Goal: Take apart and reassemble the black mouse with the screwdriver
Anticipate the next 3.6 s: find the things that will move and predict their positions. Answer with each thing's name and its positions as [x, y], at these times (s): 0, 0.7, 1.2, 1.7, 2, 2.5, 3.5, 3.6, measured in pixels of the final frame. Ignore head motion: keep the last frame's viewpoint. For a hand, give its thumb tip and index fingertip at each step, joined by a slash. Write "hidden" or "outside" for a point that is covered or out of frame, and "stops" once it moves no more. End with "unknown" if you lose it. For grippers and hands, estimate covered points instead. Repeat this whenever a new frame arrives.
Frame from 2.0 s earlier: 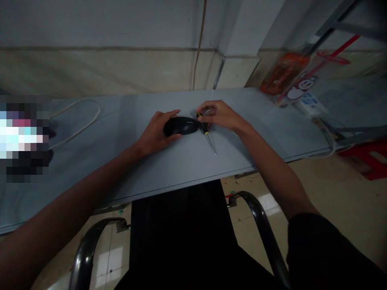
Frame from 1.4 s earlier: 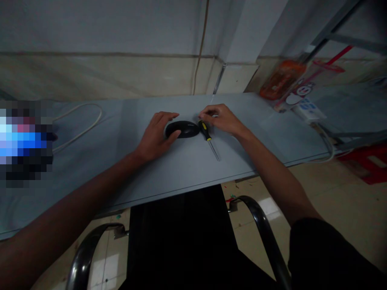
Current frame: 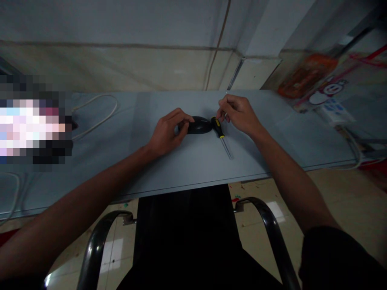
black and yellow screwdriver: [220, 134] [220, 134] [220, 134] [221, 135] [218, 131] [241, 90] [222, 93] [222, 95]
left hand: [187, 123]/[194, 123] [187, 124]/[194, 124] [187, 123]/[193, 122] [191, 135]/[200, 121] [192, 126]/[197, 117] [192, 122]/[195, 118] stops
right hand: [216, 100]/[221, 112] [217, 111]/[220, 110] [220, 110]/[217, 96] [212, 124]/[207, 118] [213, 118]/[205, 113] [245, 85]/[254, 65] [210, 104]/[217, 97] [213, 110]/[217, 103]

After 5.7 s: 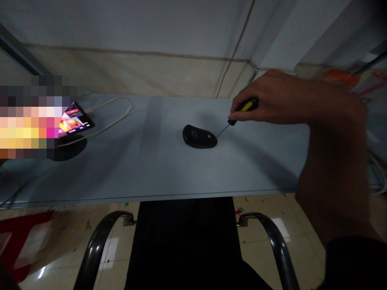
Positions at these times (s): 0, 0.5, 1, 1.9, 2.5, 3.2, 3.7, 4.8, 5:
black mouse body (base): [200, 137] [200, 137] [200, 137] [202, 140] [204, 143] stops
black and yellow screwdriver: [238, 114] [238, 113] [237, 116] [235, 114] [236, 116] [241, 120] [238, 117] [240, 111] [250, 98]
right hand: [231, 114]/[231, 118] [231, 116]/[231, 119] [229, 117]/[229, 120] [233, 122]/[227, 129] [234, 117]/[222, 116] [241, 118]/[229, 118] [241, 122]/[230, 115] [245, 116]/[238, 114] [251, 103]/[246, 88]

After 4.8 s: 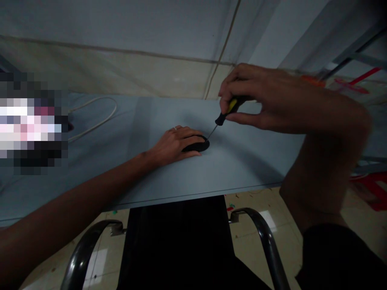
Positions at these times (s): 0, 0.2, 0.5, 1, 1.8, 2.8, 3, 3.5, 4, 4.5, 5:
black mouse body (base): [195, 145] [195, 144] [194, 143] [195, 140] [194, 140] [194, 139] [195, 139] [196, 140] [195, 137] [193, 136] [199, 145]
black and yellow screwdriver: [226, 112] [235, 100] [244, 109] [217, 137] [220, 141] stops
black mouse top shell: hidden hidden hidden hidden hidden hidden hidden hidden hidden [193, 132] [200, 141]
left hand: [202, 155]/[204, 141] [201, 154]/[206, 140] [201, 152]/[206, 139] [197, 149]/[206, 137] [198, 145]/[200, 135] [196, 145]/[199, 136] [196, 146]/[199, 136] [195, 147]/[201, 136] [191, 142]/[201, 131] [194, 133]/[195, 114] [197, 154]/[198, 120]
right hand: [232, 117]/[225, 115] [236, 105]/[232, 90] [245, 88]/[242, 90] [210, 123]/[210, 122] [205, 139]/[207, 138] [211, 131]/[210, 130] [214, 122]/[210, 116] [211, 123]/[204, 115] [209, 124]/[204, 117] [201, 146]/[194, 121] [201, 149]/[195, 135]

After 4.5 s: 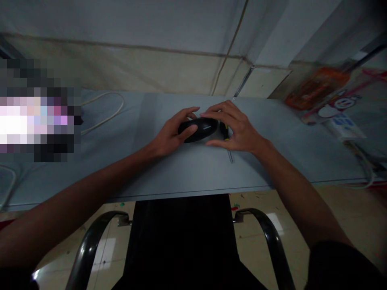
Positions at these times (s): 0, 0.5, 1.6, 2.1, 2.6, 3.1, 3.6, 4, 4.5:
black mouse body (base): [198, 132] [204, 142] stops
black mouse top shell: [199, 127] [205, 137] [199, 121] stops
orange and green mouse circuit board: hidden hidden [202, 141] [202, 141] [205, 134] [206, 129] [205, 125] stops
left hand: [199, 129]/[201, 110] [202, 151]/[204, 116] [200, 130]/[198, 112] [202, 132]/[201, 120] [204, 137]/[204, 132] [207, 141]/[203, 122] [204, 133]/[201, 119] [202, 130]/[199, 115] [203, 134]/[200, 118]
right hand: [206, 142]/[200, 116] [206, 146]/[201, 132] [215, 125]/[212, 116] [219, 120]/[216, 118] [211, 121]/[210, 123] [210, 122]/[208, 122] [212, 118]/[210, 118] [205, 135]/[203, 116] [211, 122]/[208, 118]

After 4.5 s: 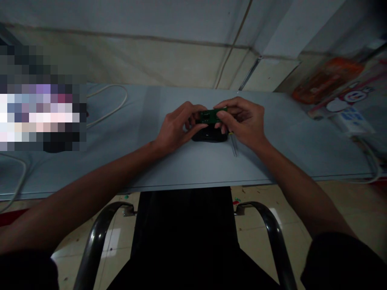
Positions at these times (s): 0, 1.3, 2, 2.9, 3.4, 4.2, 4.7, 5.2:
orange and green mouse circuit board: [211, 117] [213, 117] [212, 118] [206, 129] stops
left hand: [208, 126]/[205, 111] [207, 125]/[206, 110] [208, 127]/[210, 112] [208, 146]/[209, 111] [206, 144]/[210, 112] [204, 141]/[211, 116] [203, 140]/[209, 117] [208, 139]/[210, 117]
right hand: [217, 114]/[213, 110] [213, 126]/[212, 108] [212, 123]/[209, 111] [205, 137]/[198, 125] [203, 136]/[197, 126] [206, 134]/[201, 125] [203, 133]/[200, 128] [203, 132]/[199, 127]

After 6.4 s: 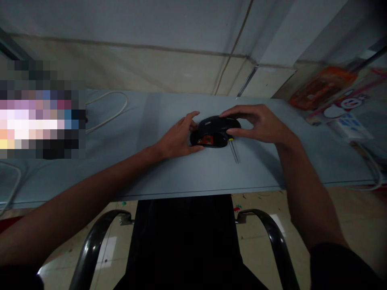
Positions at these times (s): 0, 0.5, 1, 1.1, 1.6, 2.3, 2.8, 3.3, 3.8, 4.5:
black mouse body (base): [209, 140] [208, 141] [207, 141] [207, 141] [208, 141] [207, 138] [207, 128] [198, 123] [198, 128] [199, 129]
black mouse top shell: [218, 124] [211, 134] [210, 134] [210, 134] [210, 135] [208, 133] [207, 123] hidden hidden hidden
left hand: [202, 149]/[202, 115] [201, 148]/[204, 118] [201, 148]/[205, 122] [201, 147]/[204, 122] [200, 147]/[204, 124] [203, 144]/[203, 124] [206, 135]/[206, 118] [194, 122]/[194, 113] [193, 125]/[195, 121] [194, 126]/[196, 122]
right hand: [227, 133]/[220, 117] [216, 142]/[207, 129] [216, 144]/[206, 131] [215, 143]/[206, 131] [216, 144]/[205, 132] [209, 145]/[200, 129] [207, 134]/[206, 118] [224, 128]/[219, 115] [222, 126]/[220, 131] [220, 126]/[217, 129]

